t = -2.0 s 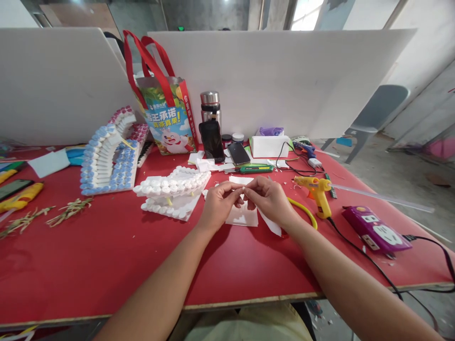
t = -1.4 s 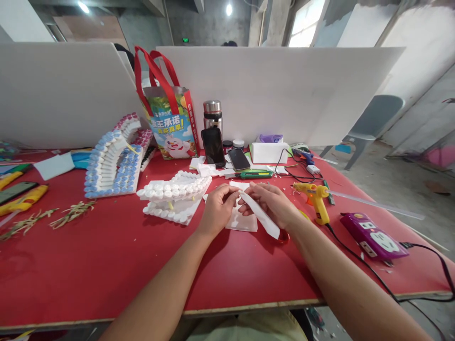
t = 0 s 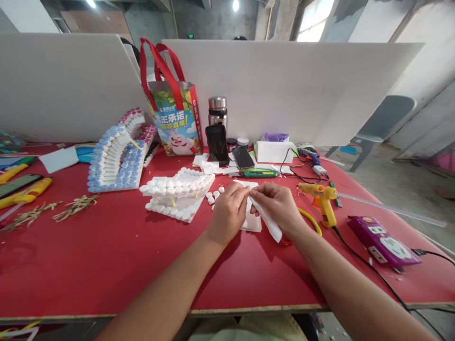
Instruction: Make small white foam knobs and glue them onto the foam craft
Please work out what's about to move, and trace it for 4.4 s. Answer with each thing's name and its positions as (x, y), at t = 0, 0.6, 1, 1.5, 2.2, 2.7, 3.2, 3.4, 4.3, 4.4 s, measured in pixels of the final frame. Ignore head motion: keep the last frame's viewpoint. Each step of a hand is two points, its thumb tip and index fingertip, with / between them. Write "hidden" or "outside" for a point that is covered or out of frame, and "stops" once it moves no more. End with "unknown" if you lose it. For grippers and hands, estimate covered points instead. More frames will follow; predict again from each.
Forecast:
white foam strip twisted into a knob: (266, 218) (271, 221) (265, 212) (268, 215) (257, 212) (263, 214) stops
right hand: (248, 190)/(251, 197) (249, 194)/(251, 198) (257, 182)/(256, 193) (253, 193)/(250, 195) (249, 194)/(253, 201) (251, 197)/(252, 202) (251, 194)/(253, 201) (251, 192)/(253, 199) (252, 197)/(254, 201) (251, 196)/(254, 199)

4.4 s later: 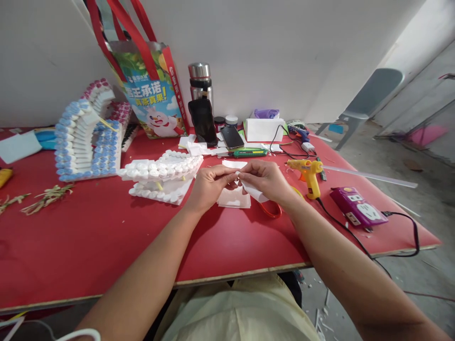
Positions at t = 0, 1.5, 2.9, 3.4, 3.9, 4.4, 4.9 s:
white foam strip twisted into a knob: (252, 189) (236, 173) (239, 174) (237, 172) (235, 171) (240, 174) (237, 169)
left hand: (243, 174)/(243, 174) (236, 172)/(230, 174) (237, 172)/(233, 173) stops

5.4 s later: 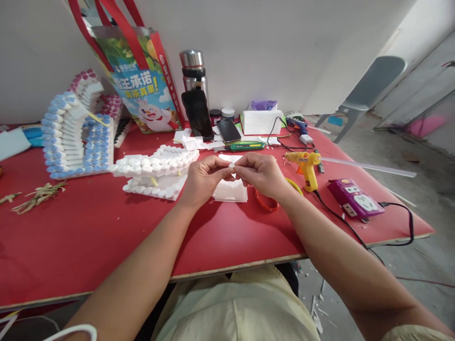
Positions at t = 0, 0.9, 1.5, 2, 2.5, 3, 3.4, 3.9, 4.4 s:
white foam strip twisted into a knob: (232, 166) (233, 164) (232, 165) (233, 168) (233, 165) (232, 165) (245, 172) (241, 174) (231, 165)
right hand: (234, 169)/(237, 173) (235, 168)/(239, 173) (233, 169)/(235, 174) (235, 172)/(236, 176) (236, 168)/(238, 173) (233, 167)/(238, 172) (240, 154)/(234, 166) (235, 168)/(237, 168) (238, 169)/(241, 173)

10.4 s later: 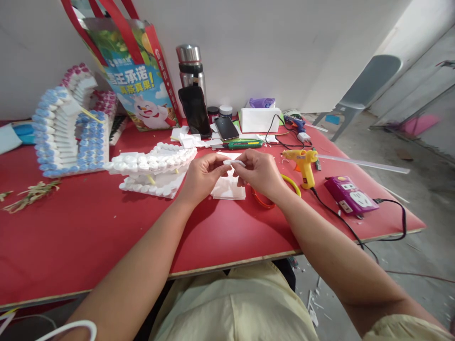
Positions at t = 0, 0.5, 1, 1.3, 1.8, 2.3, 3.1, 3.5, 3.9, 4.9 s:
left hand: (234, 165)/(233, 163) (237, 168)/(230, 167) (238, 172)/(234, 170) (238, 171)/(232, 170) (238, 172)/(234, 168) (236, 168)/(231, 167) (237, 172)/(235, 168) (236, 170)/(232, 174) (236, 170)/(231, 176) (228, 159)/(228, 166)
right hand: (230, 164)/(237, 168) (234, 170)/(237, 175) (234, 171)/(234, 176) (230, 170)/(234, 176) (234, 165)/(237, 167) (231, 166)/(235, 172) (235, 170)/(235, 177) (234, 170)/(236, 174) (231, 167)/(237, 174) (240, 163)/(240, 166)

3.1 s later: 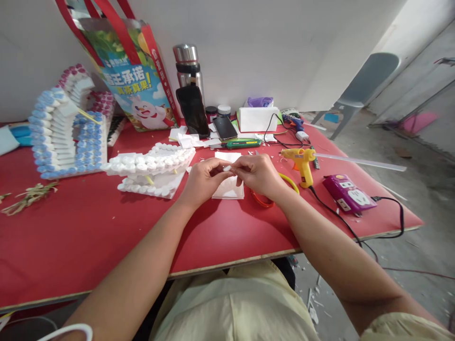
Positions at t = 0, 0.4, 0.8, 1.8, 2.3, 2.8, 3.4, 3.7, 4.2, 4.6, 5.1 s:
white foam strip twisted into a knob: (227, 169) (230, 170) (229, 171) (223, 162) (223, 163) (223, 165) (217, 163) (217, 161) stops
yellow hot glue gun: (301, 160) (301, 160) (301, 160) (301, 160) (301, 160) (299, 156) (268, 140) (252, 158) stops
left hand: (235, 172)/(233, 168) (234, 170)/(230, 174) (234, 169)/(229, 176) (226, 159)/(226, 166) (224, 159)/(225, 165) (224, 161)/(224, 166) (219, 159)/(218, 163) (221, 161)/(218, 164) stops
right hand: (233, 170)/(233, 176) (232, 170)/(234, 174) (229, 167)/(235, 174) (238, 163)/(238, 166) (295, 182)/(302, 190) (293, 167)/(299, 168) (257, 146)/(257, 158) (244, 162)/(245, 182) (239, 166)/(244, 186) (238, 166)/(245, 185) (239, 165)/(247, 184)

